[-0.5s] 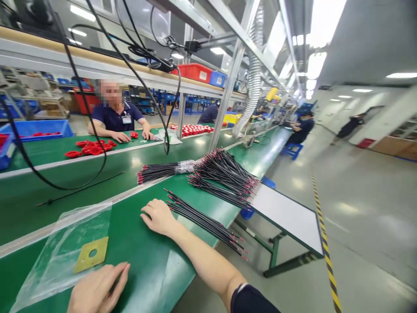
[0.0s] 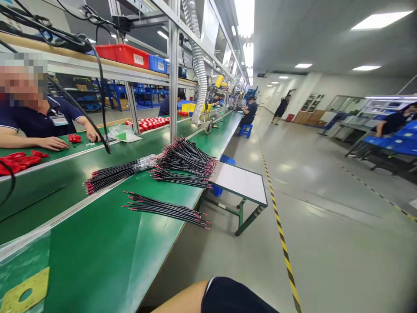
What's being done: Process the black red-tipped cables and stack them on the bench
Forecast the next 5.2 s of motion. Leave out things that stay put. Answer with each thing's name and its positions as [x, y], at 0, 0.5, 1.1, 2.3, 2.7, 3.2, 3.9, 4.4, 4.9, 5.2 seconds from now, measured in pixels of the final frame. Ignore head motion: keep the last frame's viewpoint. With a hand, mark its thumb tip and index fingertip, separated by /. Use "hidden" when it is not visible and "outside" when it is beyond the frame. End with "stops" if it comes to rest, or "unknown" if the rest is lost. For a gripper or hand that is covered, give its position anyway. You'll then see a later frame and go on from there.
small bundle of black red-tipped cables: [167, 210] [167, 210] [171, 212] [112, 269] stops
black red-tipped cable: hidden hidden hidden [106, 238] [135, 224] [99, 239] [101, 234] [97, 235] [93, 231] [93, 237]
small black plastic clip: hidden hidden hidden hidden hidden hidden outside outside [29, 281] [34, 279]

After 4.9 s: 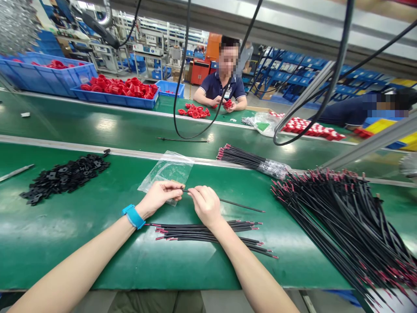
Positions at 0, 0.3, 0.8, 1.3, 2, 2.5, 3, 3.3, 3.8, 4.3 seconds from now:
black red-tipped cable: [222, 200] [220, 205] [218, 206] [219, 207] [219, 198] [241, 195] stops
small black plastic clip: [182, 190] [185, 192] [185, 194] [184, 191] [190, 189] [212, 175] stops
small black plastic clip: hidden hidden hidden hidden hidden hidden [127, 157] [145, 167] stops
left hand: [182, 193]/[184, 189] [185, 197]/[185, 193] [186, 199]/[187, 195] [184, 196]/[184, 191] [178, 189]/[181, 181] [111, 153]/[112, 154] [131, 158]/[130, 154] [150, 169]/[150, 164] stops
right hand: [191, 194]/[188, 191] [190, 195]/[188, 196] [188, 195]/[186, 202] [187, 194]/[184, 194] [195, 191]/[192, 192] [190, 197]/[194, 193] [177, 230]/[181, 227] [181, 227]/[183, 227] [189, 194]/[187, 193] [187, 195]/[185, 196]

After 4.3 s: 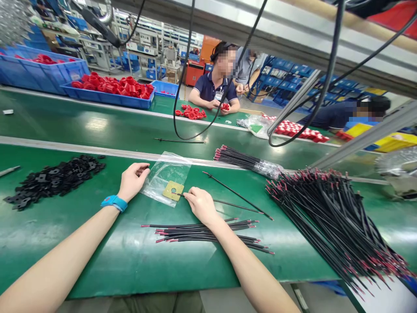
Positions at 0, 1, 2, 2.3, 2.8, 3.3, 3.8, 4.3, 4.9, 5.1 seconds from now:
black red-tipped cable: [218, 201] [220, 204] [214, 213] [215, 210] [216, 209] [230, 200] [230, 196] stops
small black plastic clip: [141, 170] [174, 188] [180, 201] [180, 197] [182, 199] [199, 179] [201, 175] stops
left hand: [149, 170]/[149, 166] [175, 190]/[176, 184] [182, 205]/[185, 202] [181, 203]/[182, 189] [180, 202]/[183, 198] [126, 162]/[124, 159] [108, 166]/[106, 168] [117, 164]/[113, 165] [122, 162]/[122, 161] [123, 162]/[123, 161]
right hand: [187, 196]/[184, 197] [190, 195]/[187, 194] [184, 201]/[185, 211] [184, 199]/[181, 202] [185, 199]/[182, 203] [207, 181]/[204, 178] [175, 235]/[178, 229] [178, 234]/[178, 230] [186, 197]/[185, 198] [190, 195]/[183, 192]

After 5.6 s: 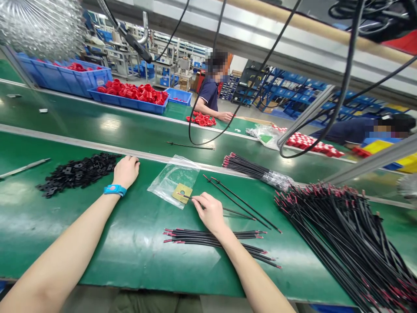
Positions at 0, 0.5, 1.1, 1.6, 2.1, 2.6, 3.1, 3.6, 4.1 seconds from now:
small black plastic clip: hidden [140, 159] [181, 186] [182, 186] [186, 193] [187, 197] [191, 200] [191, 202] [190, 198]
left hand: [139, 163]/[138, 161] [144, 160]/[143, 159] [181, 185]/[185, 182] [182, 185]/[184, 182] [186, 196]/[189, 193] [190, 200]/[189, 196] [191, 204]/[192, 201] [192, 206]/[195, 204] [190, 202]/[191, 191]
right hand: [195, 200]/[192, 200] [195, 202]/[194, 205] [201, 197]/[198, 199] [201, 198]/[198, 198] [200, 199]/[197, 200] [199, 202]/[197, 201] [197, 202]/[194, 208] [196, 204]/[193, 210] [197, 202]/[193, 202]

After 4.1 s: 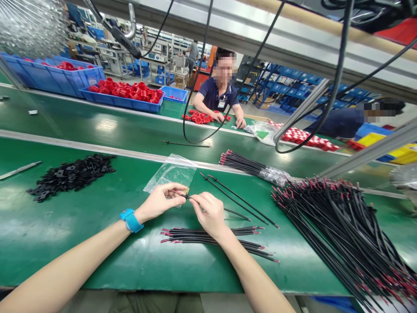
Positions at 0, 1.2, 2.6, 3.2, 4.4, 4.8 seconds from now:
black red-tipped cable: [218, 207] [241, 202] stops
black red-tipped cable: hidden hidden [217, 222] [223, 210] [222, 213] [223, 209]
small black plastic clip: [187, 197] [209, 180] hidden hidden hidden hidden
small black plastic clip: hidden hidden [135, 166] [140, 164] [178, 188] [184, 197]
left hand: [186, 201]/[188, 190] [116, 167]/[118, 172] [135, 167]/[136, 165] [139, 167]/[141, 163] [178, 188]/[181, 184] [184, 199]/[188, 194]
right hand: [193, 201]/[189, 200] [189, 216]/[193, 212] [189, 215]/[186, 216] [191, 200]/[189, 200] [194, 198]/[190, 198] [192, 202]/[191, 199]

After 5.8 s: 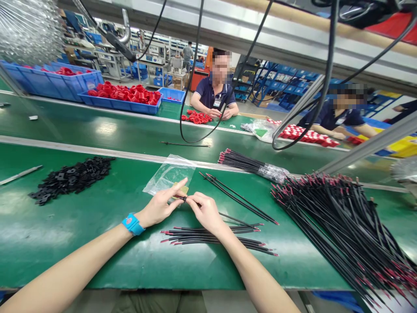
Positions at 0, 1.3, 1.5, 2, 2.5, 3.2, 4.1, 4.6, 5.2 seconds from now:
black red-tipped cable: [218, 213] [236, 201] stops
black red-tipped cable: hidden hidden hidden [220, 218] [217, 206] [220, 216] stops
small black plastic clip: [185, 198] [208, 181] hidden hidden hidden hidden hidden hidden hidden
small black plastic clip: hidden hidden hidden hidden hidden [178, 184] [178, 190] [180, 190] [184, 195]
left hand: [181, 201]/[186, 179] [117, 166]/[118, 161] [116, 166]/[117, 162] [134, 163]/[133, 158] [135, 165]/[138, 161] [177, 188]/[180, 182] [179, 191]/[182, 186] [180, 193]/[183, 189] [185, 200]/[184, 195]
right hand: [187, 200]/[184, 203] [189, 209]/[191, 203] [182, 234]/[185, 228] [187, 208]/[188, 209] [187, 198]/[183, 198] [190, 197]/[187, 198] [190, 197]/[187, 199] [192, 196]/[189, 199] [190, 199]/[187, 198]

